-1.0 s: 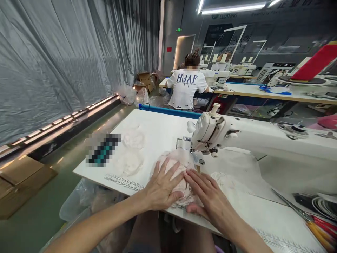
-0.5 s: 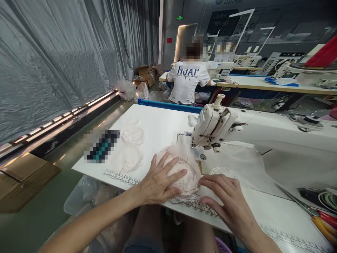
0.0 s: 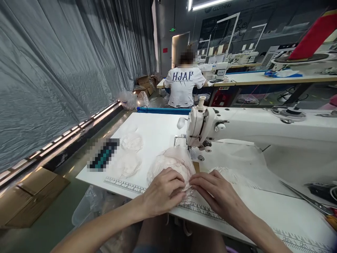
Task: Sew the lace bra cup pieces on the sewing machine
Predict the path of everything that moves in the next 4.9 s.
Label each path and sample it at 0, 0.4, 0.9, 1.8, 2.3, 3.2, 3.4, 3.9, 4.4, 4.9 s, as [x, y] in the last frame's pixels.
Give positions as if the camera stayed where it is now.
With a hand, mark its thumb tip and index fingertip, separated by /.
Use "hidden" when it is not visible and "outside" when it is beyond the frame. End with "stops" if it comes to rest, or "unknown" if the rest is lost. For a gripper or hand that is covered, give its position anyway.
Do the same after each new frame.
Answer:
stack of pale pink lace cup pieces: [176, 185] [176, 189] [177, 189] [178, 191] [177, 193] [177, 193] [177, 193] [175, 193] stops
left hand: [185, 192]/[187, 190] [183, 186]/[187, 189] [185, 190]/[192, 183] [175, 181]/[187, 184] [179, 180]/[184, 181] [182, 184]/[186, 185] [181, 181]/[182, 182] [178, 181]/[182, 185] [178, 180]/[181, 178] [172, 180]/[176, 177]
right hand: [197, 184]/[189, 184] [193, 186]/[189, 186] [194, 183]/[191, 187] [193, 187]/[187, 188] [192, 192]/[186, 187] [194, 187]/[188, 183] [190, 199]/[186, 194] [191, 192]/[187, 196] [194, 180]/[189, 180] [189, 193]/[186, 196]

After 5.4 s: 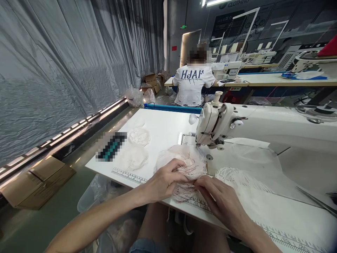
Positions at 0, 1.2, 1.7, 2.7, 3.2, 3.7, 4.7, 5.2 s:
bundle of pale pink lace cup pieces: [183, 160] [182, 159] [181, 158] [181, 158] [181, 158] [180, 157] [177, 156] [177, 158]
left hand: [176, 178]/[192, 183] [181, 181]/[191, 179] [182, 175]/[189, 176] [177, 172]/[189, 177] [183, 179]/[187, 182] [181, 174]/[184, 179] [178, 172]/[182, 175] [176, 169]/[182, 174]
right hand: [200, 185]/[196, 189] [197, 182]/[193, 184] [200, 178]/[195, 178] [195, 181]/[193, 185] [195, 177]/[194, 184] [193, 183]/[189, 178] [196, 175]/[190, 175] [192, 186]/[189, 183]

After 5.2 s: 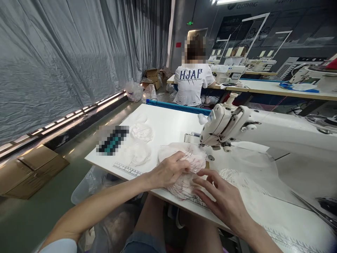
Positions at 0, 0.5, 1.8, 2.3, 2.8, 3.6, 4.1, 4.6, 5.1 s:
bundle of pale pink lace cup pieces: [184, 157] [182, 155] [183, 156] [178, 154] [181, 137] [181, 150] [177, 134] [175, 126] [173, 119]
stack of pale pink lace cup pieces: [182, 186] [181, 186] [184, 188] [179, 178] stops
left hand: [183, 167]/[188, 173] [183, 170]/[190, 174] [183, 174]/[184, 177] [180, 169]/[181, 170] [173, 127]/[176, 129] [174, 143]/[175, 145] [173, 122]/[173, 125] unknown
right hand: [198, 185]/[195, 182] [195, 186]/[193, 180] [196, 178]/[190, 180] [199, 165]/[189, 148] [192, 145]/[192, 130] [192, 168]/[191, 155] [195, 163]/[199, 146] [201, 181]/[198, 165] [184, 195]/[181, 194]

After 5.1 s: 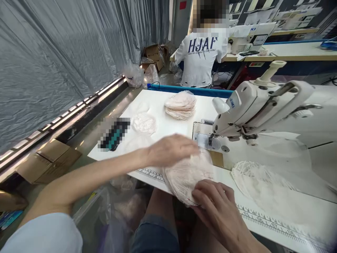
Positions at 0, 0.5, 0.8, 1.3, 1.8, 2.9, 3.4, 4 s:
stack of pale pink lace cup pieces: [189, 176] [179, 171] [179, 170] [180, 173] [179, 173] [179, 171] stops
left hand: [187, 149]/[197, 146] [188, 217]/[189, 187] [192, 197]/[194, 195] [183, 180]/[192, 178] [189, 185]/[188, 186] [181, 186]/[183, 188] [179, 182]/[181, 185] [178, 184]/[180, 187]
right hand: [195, 198]/[192, 195] [202, 195]/[192, 190] [201, 190]/[192, 192] [201, 200]/[193, 199] [203, 193]/[196, 188] [192, 188]/[185, 186] [182, 198]/[183, 188] [188, 200]/[182, 198]

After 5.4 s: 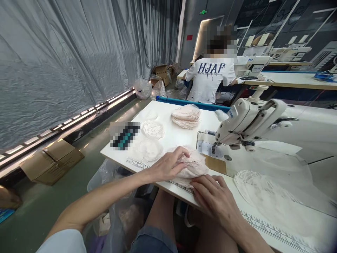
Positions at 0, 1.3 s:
left hand: [187, 165]/[188, 158] [185, 168]/[193, 172]

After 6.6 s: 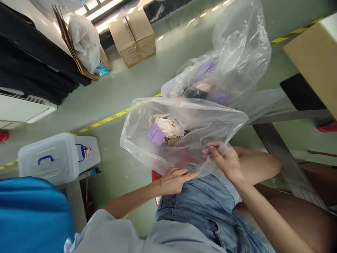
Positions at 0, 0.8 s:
left hand: [181, 180]/[198, 173] [186, 191]/[203, 185]
right hand: [208, 144]/[206, 145] [223, 154]/[216, 149]

